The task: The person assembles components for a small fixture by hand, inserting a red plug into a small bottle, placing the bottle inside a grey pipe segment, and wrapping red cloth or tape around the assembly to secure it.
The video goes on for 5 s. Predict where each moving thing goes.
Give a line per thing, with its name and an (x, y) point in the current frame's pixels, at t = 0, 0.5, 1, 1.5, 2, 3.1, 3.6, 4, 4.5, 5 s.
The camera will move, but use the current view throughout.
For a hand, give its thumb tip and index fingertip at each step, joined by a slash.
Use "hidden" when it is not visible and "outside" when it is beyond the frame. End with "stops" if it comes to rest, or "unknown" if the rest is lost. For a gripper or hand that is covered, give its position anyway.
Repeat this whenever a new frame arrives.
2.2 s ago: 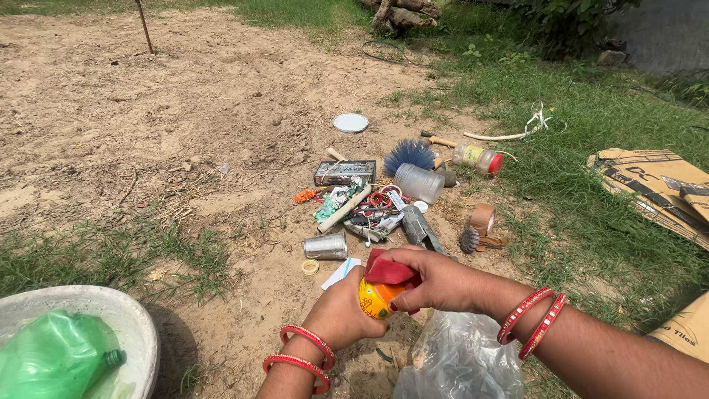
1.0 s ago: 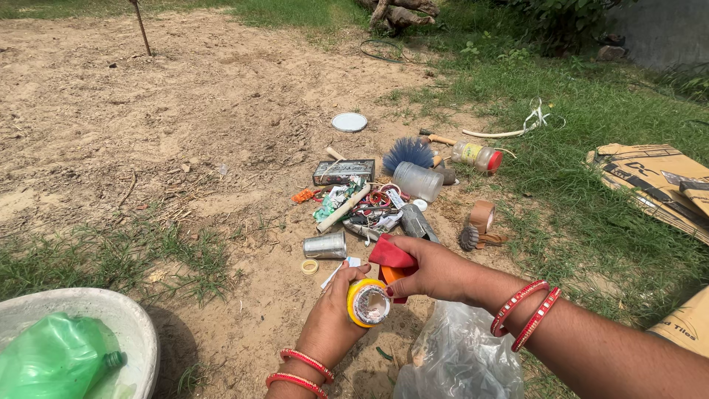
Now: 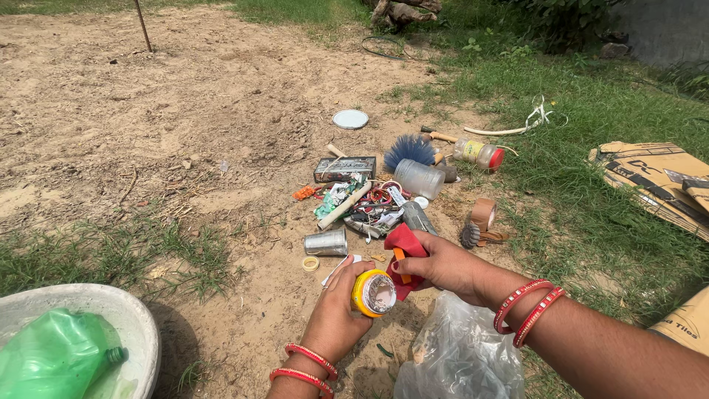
small yellow bottle: (372, 293) (397, 301) (354, 277) (360, 292) (366, 294) (369, 292) (333, 286) (359, 293) (365, 298) (385, 310)
orange bottle cap: (402, 265) (396, 268) (340, 251) (356, 265) (357, 268) (363, 262) (324, 260) (356, 262) (364, 267) (386, 277)
red cloth: (407, 250) (401, 252) (403, 281) (390, 300) (391, 291) (398, 294) (397, 285) (391, 276) (417, 266) (407, 249)
left hand: (375, 317)/(372, 269) (406, 333)/(399, 274) (354, 307)/(341, 255) (349, 307)/(354, 270) (360, 323)/(358, 274) (351, 310)/(359, 271) (341, 313)/(326, 266) (360, 324)/(357, 271) (371, 321)/(366, 271) (398, 336)/(386, 279)
right hand: (395, 265)/(388, 248) (398, 257)/(391, 267) (391, 261)/(390, 272) (373, 270)/(372, 284) (374, 280)/(383, 293) (383, 307)/(387, 303) (399, 309)/(401, 299) (389, 305)/(373, 285) (408, 282)/(418, 275) (396, 267)/(402, 264)

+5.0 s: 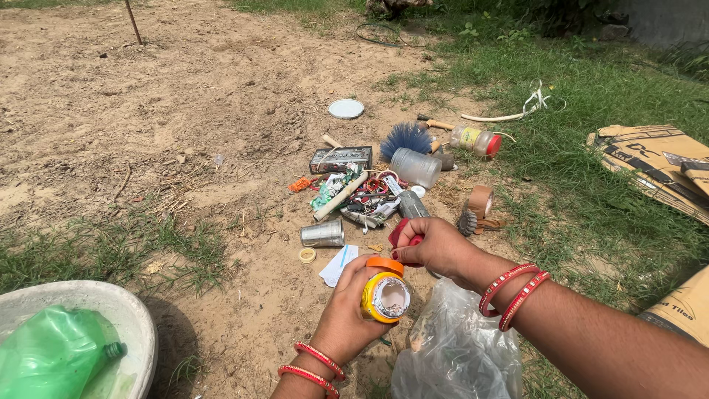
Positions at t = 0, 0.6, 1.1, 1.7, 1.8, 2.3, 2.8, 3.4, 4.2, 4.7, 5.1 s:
small yellow bottle: (383, 298) (394, 310) hidden hidden hidden (361, 274) (366, 284) (369, 290) (377, 322) (382, 326) (382, 311)
orange bottle cap: (384, 265) (409, 280) (414, 287) (414, 287) (414, 286) (391, 250) (378, 268) (373, 261) (387, 286) (390, 293) (392, 285)
red cloth: (405, 237) (390, 245) (404, 264) (399, 265) (399, 264) (401, 231) (377, 242) (410, 260) (393, 271) (391, 275) (399, 273)
left hand: (397, 324)/(384, 268) (397, 330)/(397, 271) (345, 310)/(349, 295) (354, 328)/(353, 319) (352, 321)/(352, 311) (376, 300)/(348, 259) (382, 316)/(365, 266) (380, 308)/(374, 267) (380, 333)/(399, 313) (385, 340)/(402, 317) (401, 334)/(389, 293)
right hand: (395, 255)/(401, 253) (380, 277)/(372, 253) (416, 306)/(405, 267) (419, 305)/(399, 266) (419, 303)/(401, 266) (387, 262)/(385, 226) (372, 291)/(366, 233) (402, 244)/(404, 249) (393, 313)/(365, 278) (398, 316)/(370, 285) (393, 308)/(382, 290)

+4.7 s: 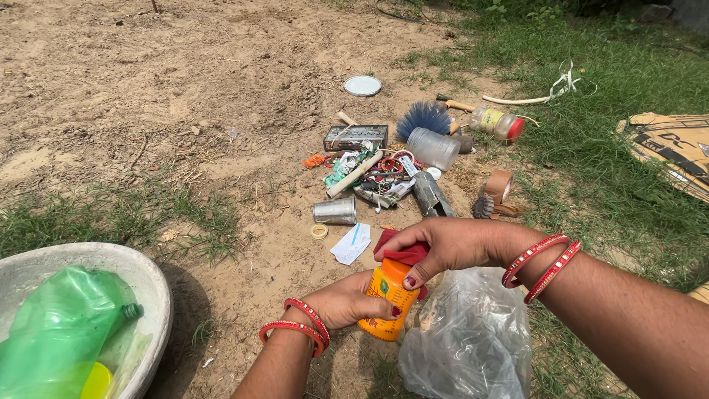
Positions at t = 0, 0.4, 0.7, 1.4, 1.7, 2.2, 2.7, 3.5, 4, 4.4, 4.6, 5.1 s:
small yellow bottle: (390, 299) (390, 285) (398, 269) (395, 275) (372, 249) (367, 253) (351, 235) (362, 255) (375, 248) (359, 239) (356, 230) (372, 245)
orange bottle cap: (400, 267) (401, 260) (404, 250) (400, 246) (367, 220) (350, 226) (338, 236) (355, 226) (353, 219) (355, 220) (344, 220) (315, 221)
red cloth: (401, 249) (409, 248) (422, 261) (417, 241) (416, 233) (385, 224) (366, 238) (378, 250) (402, 218) (370, 212) (363, 231) (362, 215)
left hand: (393, 312)/(410, 292) (409, 308)/(398, 268) (412, 293)/(380, 257) (417, 289)/(398, 257) (390, 235)/(353, 215) (358, 224)/(337, 226) (338, 233)/(335, 238) (323, 231)/(353, 227) (370, 228)/(365, 214) (389, 240)/(349, 219) (379, 241)/(352, 212) (379, 246)/(351, 214)
right hand: (408, 289)/(379, 259) (402, 281)/(392, 264) (395, 252)/(401, 254) (403, 257)/(393, 249) (404, 214)/(399, 220) (376, 233)/(367, 218) (362, 269)/(353, 236) (361, 258)/(363, 248) (392, 225)/(380, 224) (373, 221)/(365, 201) (364, 247)/(360, 212) (362, 226)/(359, 203)

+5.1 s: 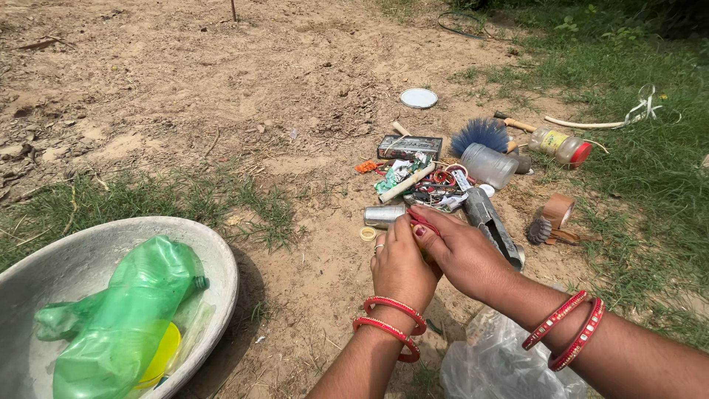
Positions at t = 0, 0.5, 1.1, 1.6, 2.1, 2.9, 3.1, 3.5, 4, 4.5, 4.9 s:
small yellow bottle: (425, 253) (352, 237) (213, 312) (202, 314) stops
orange bottle cap: (375, 223) (348, 221) hidden hidden hidden hidden hidden hidden hidden hidden hidden
red cloth: (422, 222) (389, 253) (256, 276) (325, 271) (498, 270) (518, 267) (513, 266) (505, 274) (521, 233) (508, 231) (467, 245)
cracked grey pipe segment: (493, 227) (493, 227) (493, 227) (493, 227) (493, 227) (493, 227) (493, 227) (499, 219) (516, 202) (495, 235) (436, 269)
left hand: (435, 253)/(411, 220) (370, 243)/(327, 207) (206, 278)/(161, 251) (306, 240)/(294, 228) (429, 246)/(425, 240) (473, 265)/(469, 263) (469, 255)/(466, 253) (460, 253)/(457, 252) (462, 248)/(455, 243) (481, 249)/(469, 216) (430, 269)/(418, 251)
right hand: (422, 232)/(419, 210) (389, 230)/(373, 239) (244, 260)/(243, 267) (317, 258)/(318, 250) (489, 259)/(490, 245) (512, 253)/(524, 258) (508, 246)/(511, 262) (504, 259)/(510, 255) (530, 210)/(532, 217) (497, 206)/(497, 206) (450, 229)/(450, 226)

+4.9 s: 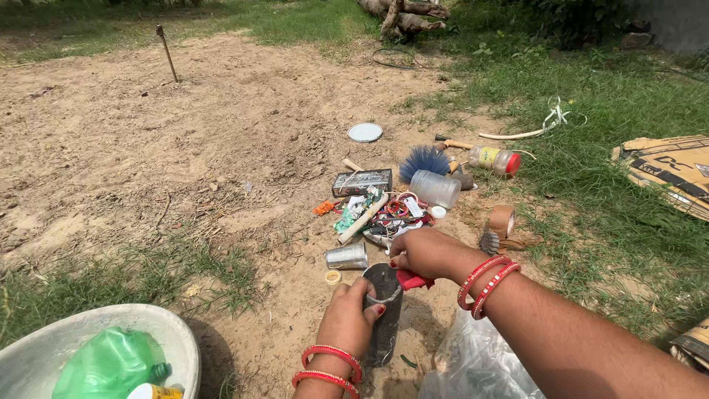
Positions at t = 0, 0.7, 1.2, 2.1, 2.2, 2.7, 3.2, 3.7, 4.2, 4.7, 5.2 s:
red cloth: (413, 278) (365, 273) (371, 362) (366, 341) (350, 321) (383, 356) (346, 316) (366, 374) (357, 314) (355, 355) (359, 345)
cracked grey pipe segment: (381, 313) (355, 317) (343, 321) (343, 335) (346, 340) (353, 344) (354, 358) (339, 355) stops
left hand: (382, 310)/(368, 294) (347, 293)/(335, 259) (322, 278)/(324, 272) (330, 277)/(330, 277) (339, 275)/(335, 283) (355, 279)/(351, 273) (346, 274)/(329, 270) (330, 304)/(318, 288) (332, 294)/(316, 276) (332, 299)/(323, 279) (335, 309)/(312, 276)
right hand: (395, 266)/(396, 262) (377, 250)/(373, 243) (376, 337)/(380, 325) (368, 311)/(361, 316) (355, 288)/(343, 295) (387, 329)/(377, 339) (353, 273)/(343, 275) (365, 355)/(356, 347) (367, 307)/(362, 309) (353, 336)/(344, 331) (357, 329)/(353, 333)

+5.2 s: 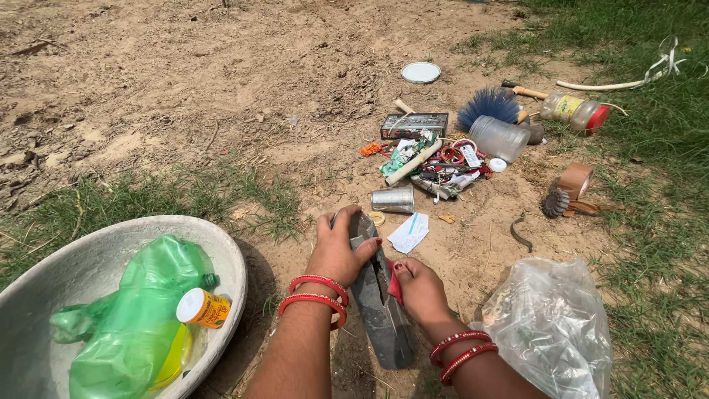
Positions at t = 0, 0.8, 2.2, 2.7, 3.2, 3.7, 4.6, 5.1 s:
red cloth: (395, 284) (400, 262) (405, 312) (420, 291) (416, 275) (416, 293) (446, 291) (447, 268)
cracked grey pipe segment: (379, 294) (382, 293) (381, 287) (396, 268) (394, 262) (360, 266) (383, 281) (391, 278)
left hand: (378, 245)/(357, 208) (380, 244)/(371, 205) (378, 282)/(358, 279) (384, 259)/(368, 265) (386, 239)/(346, 226) (343, 239)/(329, 255) (379, 281)/(358, 275) (414, 255)/(411, 212)
right hand: (395, 268)/(390, 272) (388, 260)/(392, 227) (389, 297)/(395, 283) (409, 262)/(414, 260) (404, 251)/(409, 244) (396, 270)/(405, 265) (437, 270)/(446, 271) (434, 258)/(426, 246)

